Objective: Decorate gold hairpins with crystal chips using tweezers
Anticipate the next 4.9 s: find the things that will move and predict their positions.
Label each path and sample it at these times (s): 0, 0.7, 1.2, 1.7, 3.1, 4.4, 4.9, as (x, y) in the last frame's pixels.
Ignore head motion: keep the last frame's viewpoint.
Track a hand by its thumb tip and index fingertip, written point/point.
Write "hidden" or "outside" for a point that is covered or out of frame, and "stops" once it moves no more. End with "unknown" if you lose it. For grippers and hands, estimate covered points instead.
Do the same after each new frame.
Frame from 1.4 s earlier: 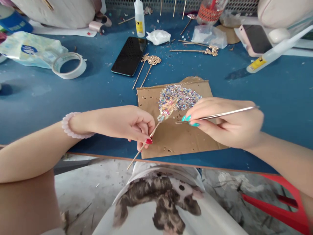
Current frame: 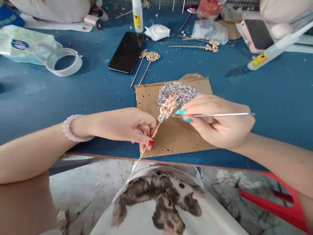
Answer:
gold hairpin with crystal-decorated head: (156, 129) (157, 129) (157, 129) (158, 129) (157, 129) (156, 136) (156, 136)
metal tweezers: (211, 115) (214, 117) (215, 119) (214, 128) (207, 131) (207, 138) (207, 140)
left hand: (155, 145)/(146, 142) (155, 145)/(146, 142) (154, 145)/(146, 142) (155, 147)/(147, 143) (157, 144)/(148, 141) (164, 153)/(150, 142) (163, 153)/(151, 143)
right hand: (186, 115)/(181, 119) (187, 116)/(182, 121) (186, 117)/(184, 122) (185, 123)/(185, 123) (185, 125)/(184, 127) (193, 131)/(187, 131) (192, 133)/(188, 131)

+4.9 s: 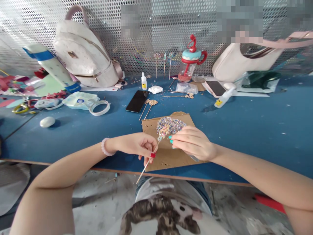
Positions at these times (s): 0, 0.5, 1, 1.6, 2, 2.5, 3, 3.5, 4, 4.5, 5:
gold hairpin with crystal-decorated head: (155, 149) (156, 148) (155, 145) (157, 138) (157, 139) (157, 140) (157, 142) (157, 143) stops
metal tweezers: (183, 149) (184, 150) (180, 146) (172, 133) (170, 134) (170, 134) (169, 136) (168, 135) (168, 138) (169, 135) (171, 135)
left hand: (159, 157)/(153, 154) (160, 157)/(153, 155) (159, 153)/(152, 151) (158, 146)/(155, 146) (158, 149)/(155, 148) (158, 149)/(154, 149) (159, 150)/(154, 150) (160, 152)/(153, 151) stops
right hand: (175, 146)/(173, 145) (176, 146)/(173, 145) (174, 144)/(172, 143) (172, 136)/(168, 141) (171, 136)/(171, 143) (172, 136)/(173, 144) (170, 138)/(170, 145) (170, 138)/(173, 145) (169, 140)/(172, 147) (171, 136)/(173, 143) (171, 137)/(173, 144)

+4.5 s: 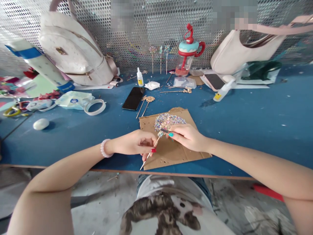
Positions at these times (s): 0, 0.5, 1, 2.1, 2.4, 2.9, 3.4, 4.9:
metal tweezers: (167, 132) (169, 132) (170, 132) (184, 122) (186, 120) (194, 116) stops
right hand: (168, 133)/(171, 141) (169, 134)/(171, 141) (168, 135)/(174, 144) (181, 124)/(184, 133) (184, 119)/(183, 121) (185, 118)/(183, 120) (185, 120)/(183, 124) (184, 117)/(184, 121)

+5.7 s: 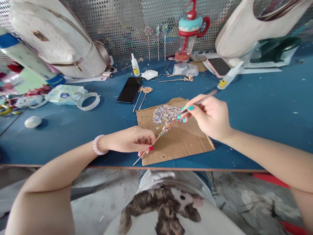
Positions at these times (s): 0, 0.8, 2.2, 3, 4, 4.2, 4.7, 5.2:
metal tweezers: (195, 104) (200, 102) (199, 102) (191, 138) (190, 140) stops
right hand: (186, 106)/(186, 111) (192, 102)/(190, 108) (189, 104)/(188, 107) (178, 134)/(181, 135) (178, 138)/(182, 138) stops

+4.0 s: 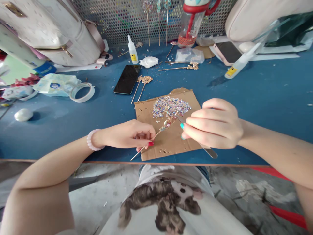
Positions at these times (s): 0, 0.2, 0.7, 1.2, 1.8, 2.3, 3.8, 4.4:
metal tweezers: (195, 136) (195, 136) (194, 137) (194, 138) (195, 137) (194, 137) (217, 105) (216, 106)
right hand: (181, 133)/(186, 133) (181, 133)/(185, 133) (180, 133)/(185, 132) (179, 134)/(185, 134) (180, 133)/(186, 132) (180, 134)/(187, 134) (192, 109)/(190, 114) (191, 109)/(188, 114)

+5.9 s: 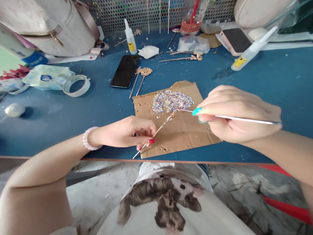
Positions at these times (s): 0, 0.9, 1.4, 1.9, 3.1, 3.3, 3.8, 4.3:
metal tweezers: (227, 117) (229, 111) (234, 91) (230, 89) (225, 119) (230, 118) (225, 120) (222, 124)
right hand: (196, 114)/(196, 121) (197, 109)/(196, 113) (199, 94)/(198, 103) (199, 95)/(196, 98) (192, 115)/(196, 120) (192, 114)/(199, 118) (188, 120)/(197, 118) (193, 120)/(197, 122)

